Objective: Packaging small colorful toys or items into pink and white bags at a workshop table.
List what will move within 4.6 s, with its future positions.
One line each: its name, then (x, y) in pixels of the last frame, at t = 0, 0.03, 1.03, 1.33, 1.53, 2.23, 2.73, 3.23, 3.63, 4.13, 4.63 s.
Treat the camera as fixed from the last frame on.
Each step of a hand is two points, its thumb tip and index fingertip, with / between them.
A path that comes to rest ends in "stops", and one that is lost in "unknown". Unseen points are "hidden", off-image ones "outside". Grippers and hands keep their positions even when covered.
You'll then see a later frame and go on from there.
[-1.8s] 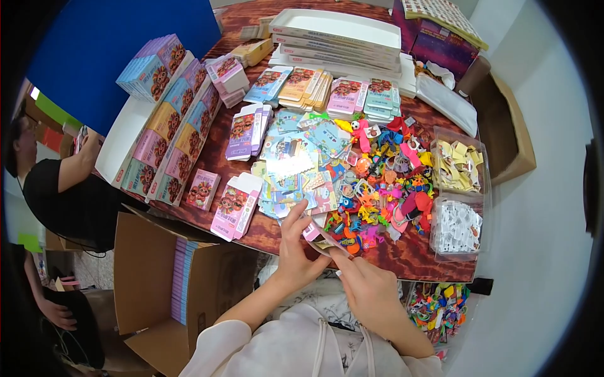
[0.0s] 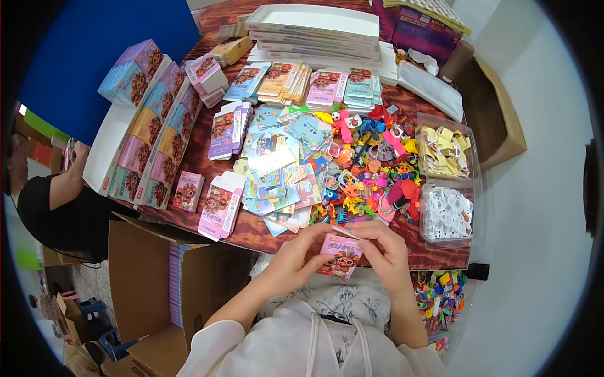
pink printed toy box: (340, 256) (341, 255) (335, 258) (338, 261) (334, 262) (331, 264) (328, 250) (191, 194) (184, 189) stops
left hand: (331, 262)/(331, 228) (330, 261)/(330, 227) (329, 261)/(331, 228) (333, 263)/(340, 229) (330, 263)/(336, 228) (325, 265)/(332, 234) (329, 247)/(332, 216) (176, 185)/(174, 169) (232, 212)/(211, 187) (241, 220)/(207, 186) (241, 223)/(208, 188)
right hand: (359, 244)/(355, 234) (358, 245)/(353, 235) (348, 251)/(342, 237) (347, 245)/(345, 237) (347, 243)/(347, 238) (345, 247)/(342, 240) (346, 240)/(342, 223) (353, 241)/(348, 229) (330, 249)/(327, 239) (313, 263)/(313, 252) (311, 265)/(311, 255)

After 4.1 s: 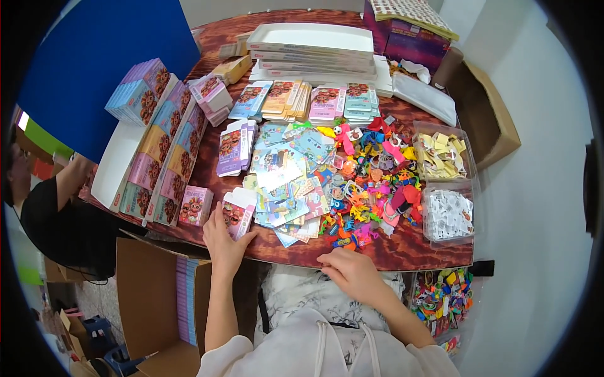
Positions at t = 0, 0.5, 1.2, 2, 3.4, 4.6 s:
pink printed toy box: (237, 213) (238, 216) (335, 263) (347, 256) (342, 267) (258, 235)
left hand: (251, 233)/(216, 202) (252, 235)/(219, 203) (327, 297)/(344, 256) (330, 260)/(339, 243) (329, 272)/(330, 240) (288, 258)/(263, 221)
right hand: (324, 270)/(323, 259) (322, 272)/(321, 262) (345, 266)/(347, 258) (360, 243)/(360, 230) (353, 252)/(351, 247) (278, 171)/(275, 146)

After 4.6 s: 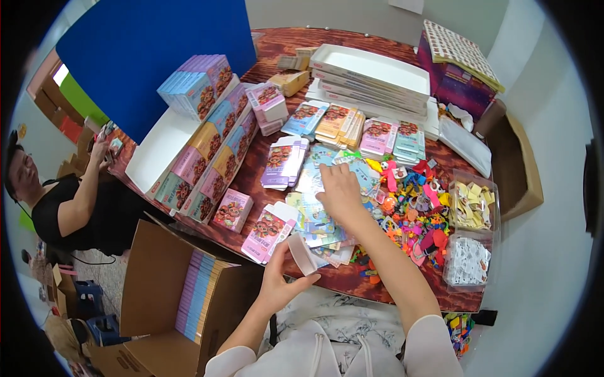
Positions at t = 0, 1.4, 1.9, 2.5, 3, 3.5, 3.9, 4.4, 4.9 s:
pink printed toy box: (301, 255) (340, 252) (342, 255) (339, 255) (339, 260) (338, 257) (358, 260) (350, 257) (352, 259)
blue cartoon card: hidden (381, 253) (355, 250) hidden hidden hidden hidden hidden hidden
small white toy ring: hidden hidden hidden hidden hidden (432, 214) (427, 221) (421, 230) (414, 239)
left hand: (317, 279)/(299, 240) (335, 269)/(333, 230) (333, 273)/(333, 237) (337, 272)/(334, 237) (334, 279)/(331, 241) (336, 277)/(333, 238) (351, 278)/(351, 238) (348, 276)/(341, 237) (350, 278)/(343, 240)
right hand: (320, 193)/(322, 169) (398, 255)/(400, 256) (353, 259)/(359, 257) (347, 265)/(352, 260) (385, 225)/(390, 218) (435, 214)/(434, 200) (410, 205)/(413, 204) (382, 230)/(382, 223) (410, 224)/(414, 224)

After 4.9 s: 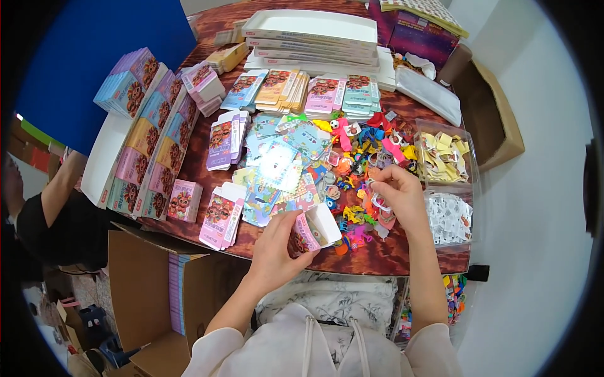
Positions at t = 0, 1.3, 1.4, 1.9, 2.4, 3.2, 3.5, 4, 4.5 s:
pink printed toy box: (312, 231) (332, 236) (317, 234) (321, 238) (316, 236) (334, 236) (336, 242) (329, 243) (330, 243)
small yellow-backed sticker: hidden hidden hidden hidden hidden (463, 221) (461, 219) (459, 214) (443, 211)
left hand: (314, 252)/(299, 212) (331, 251)/(324, 215) (320, 254)/(315, 216) (325, 258)/(312, 221) (318, 258)/(309, 219) (334, 261)/(330, 217) (331, 266)/(332, 223) (327, 266)/(324, 225) (328, 267)/(326, 223)
right hand: (373, 185)/(377, 184) (344, 226)/(344, 215) (330, 228)/(328, 215) (338, 233)/(345, 220) (411, 229)/(412, 224) (477, 220)/(477, 222) (462, 222)/(463, 224) (465, 212)/(467, 212) (447, 213)/(446, 205)

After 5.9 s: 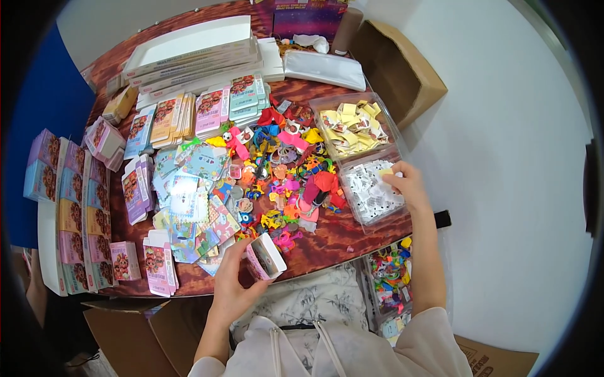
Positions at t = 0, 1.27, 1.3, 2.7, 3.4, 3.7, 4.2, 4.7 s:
pink printed toy box: (263, 259) (249, 262) (249, 261) (247, 248) (269, 277) (270, 279) (272, 283) (277, 284)
left hand: (267, 281)/(248, 241) (262, 271)/(236, 240) (262, 271)/(235, 240) (273, 266)/(231, 234) (267, 284)/(250, 252) (268, 289)/(258, 257) (272, 290)/(265, 262) (276, 291)/(265, 262)
right hand: (382, 180)/(390, 179) (263, 274)/(245, 249) (263, 274)/(245, 248) (269, 266)/(266, 239) (288, 259)/(288, 247) (292, 265)/(284, 249) (288, 271)/(282, 261) (292, 267)/(290, 259)

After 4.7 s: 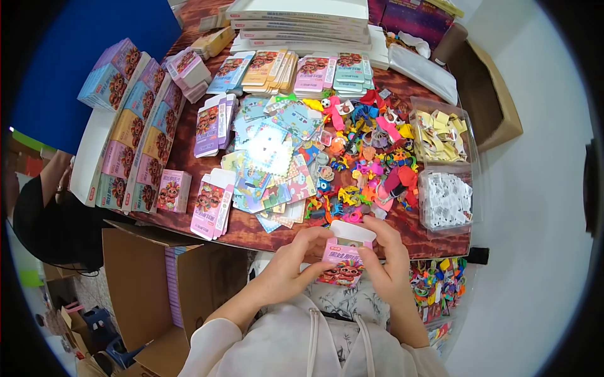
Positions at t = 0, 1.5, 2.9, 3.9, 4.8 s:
pink printed toy box: (344, 259) (326, 263) (155, 192) stops
pink printed toy box: (211, 204) (211, 204) (210, 201) (296, 240) (312, 242)
left hand: (330, 267)/(331, 235) (328, 254)/(333, 234) (228, 219)/(189, 194) (297, 266)/(288, 220) (295, 249)/(294, 219)
right hand: (359, 248)/(361, 239) (347, 247)/(340, 237) outside (308, 245)/(309, 239) (327, 233)/(322, 217)

